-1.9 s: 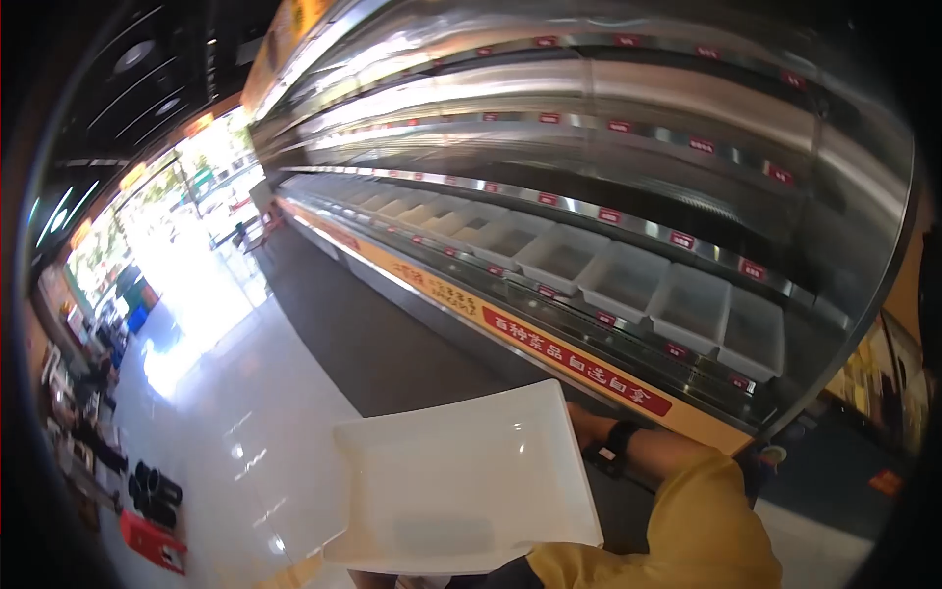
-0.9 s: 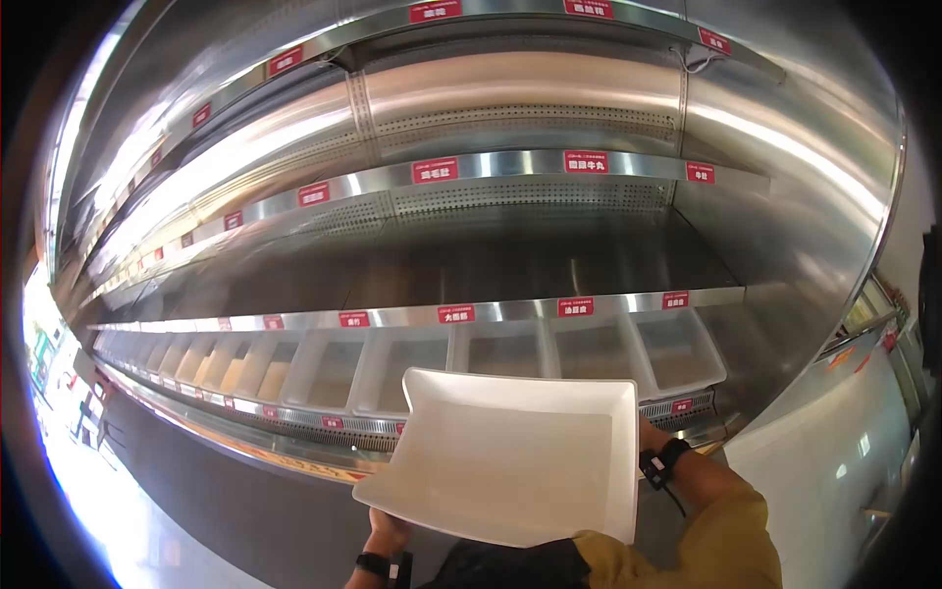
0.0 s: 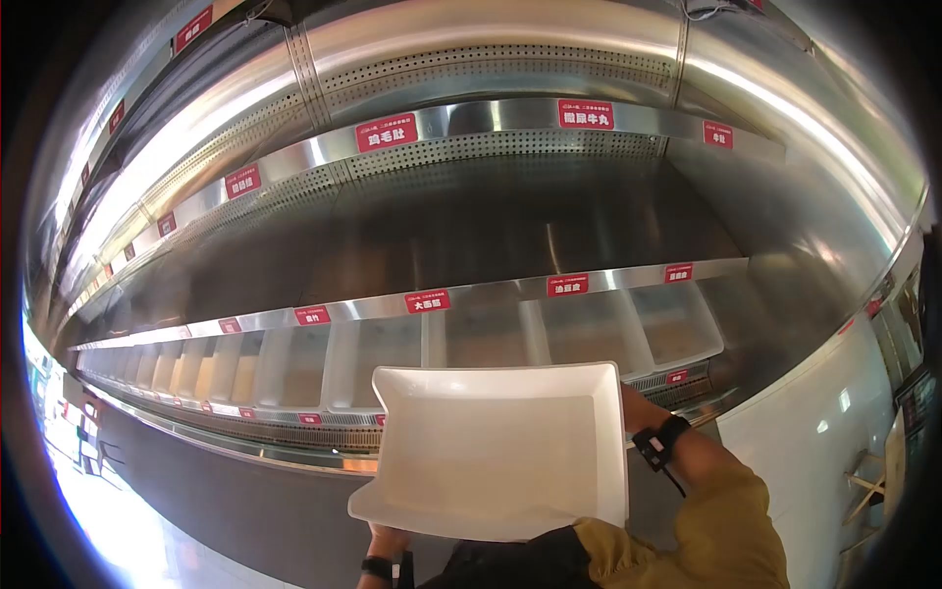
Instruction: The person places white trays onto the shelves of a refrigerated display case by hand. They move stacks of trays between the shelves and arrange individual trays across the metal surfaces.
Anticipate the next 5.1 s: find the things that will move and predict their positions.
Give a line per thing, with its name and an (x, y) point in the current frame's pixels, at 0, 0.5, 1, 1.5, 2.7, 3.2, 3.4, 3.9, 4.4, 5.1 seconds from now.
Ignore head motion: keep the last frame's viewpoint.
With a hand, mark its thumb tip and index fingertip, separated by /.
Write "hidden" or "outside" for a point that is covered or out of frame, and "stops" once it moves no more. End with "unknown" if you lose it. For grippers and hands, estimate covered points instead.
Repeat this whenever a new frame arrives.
stack of white trays: (497, 451) (501, 448) (496, 447) (484, 449) (492, 445) (463, 486) (441, 490) (445, 487) (456, 497) (498, 461)
stack of white trays: hidden hidden hidden hidden hidden (519, 434) (525, 427) (539, 420) (515, 428) (509, 440)
right hand: (592, 403)/(582, 394) (607, 439)/(598, 432) (611, 445)/(600, 438) (599, 442)/(583, 434) (619, 454)/(605, 444) (644, 479)/(630, 453) (648, 485)/(635, 458) (654, 486)/(639, 462) (635, 482)/(618, 460) (624, 482)/(606, 464)

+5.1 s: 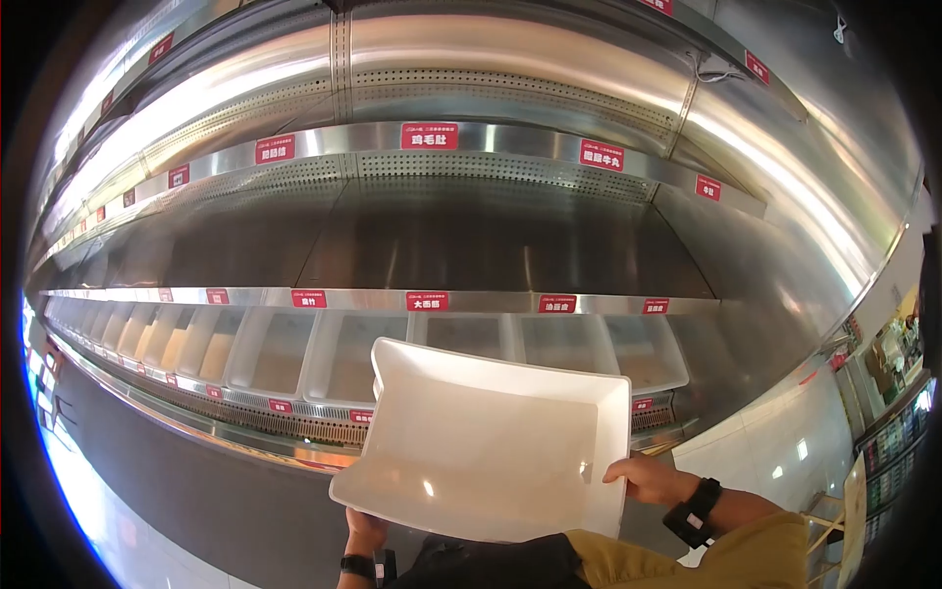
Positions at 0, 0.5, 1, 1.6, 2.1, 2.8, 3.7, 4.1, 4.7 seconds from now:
stack of white trays: (483, 456) (459, 487) (474, 452) (485, 452) (484, 452) (477, 449) (482, 450) (488, 448) (457, 490)
stack of white trays: (493, 439) (506, 427) (610, 334) (591, 230) stops
left hand: (356, 485)/(374, 477) (362, 487)/(378, 477) (378, 492)/(386, 480) (405, 508)/(391, 486) (388, 500)/(389, 488) (367, 491)/(380, 485) (361, 490)/(378, 483) (359, 487)/(378, 483) (389, 502)/(394, 485)
right hand: (605, 478)/(588, 463) (626, 470)/(613, 462) (662, 439)/(654, 421) (616, 286)/(605, 295) (575, 458)/(571, 451) (586, 452)/(577, 442) (599, 453)/(587, 447) (610, 454)/(595, 440) (631, 451)/(615, 428)

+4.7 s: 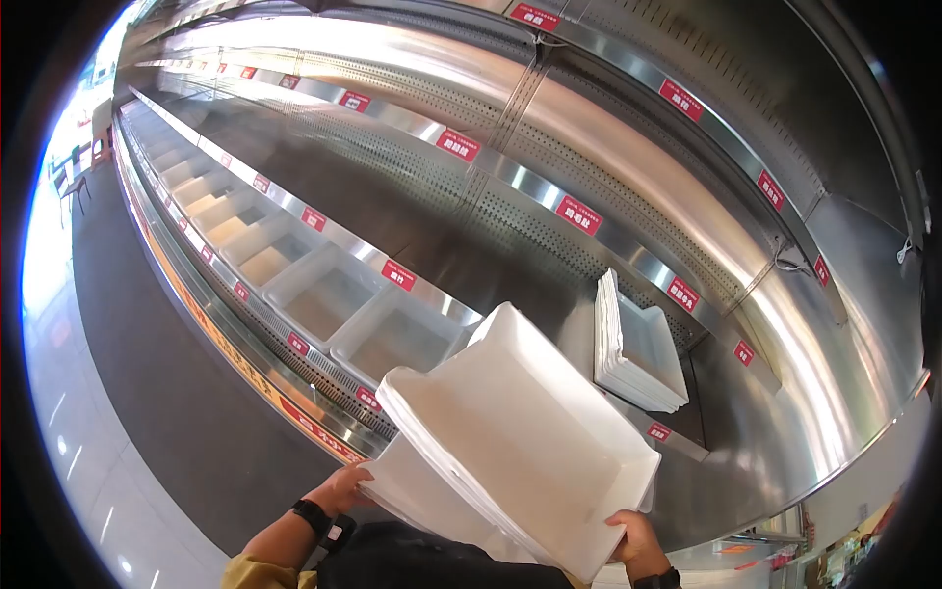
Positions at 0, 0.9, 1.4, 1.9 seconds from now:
stack of white trays: (434, 498) (444, 454) (472, 469) (472, 475)
stack of white trays: (523, 434) (408, 212) (387, 183) (387, 183)
right hand: (609, 519)/(600, 499) (425, 258)/(411, 265) (557, 498)/(579, 482) (535, 538)/(530, 533)

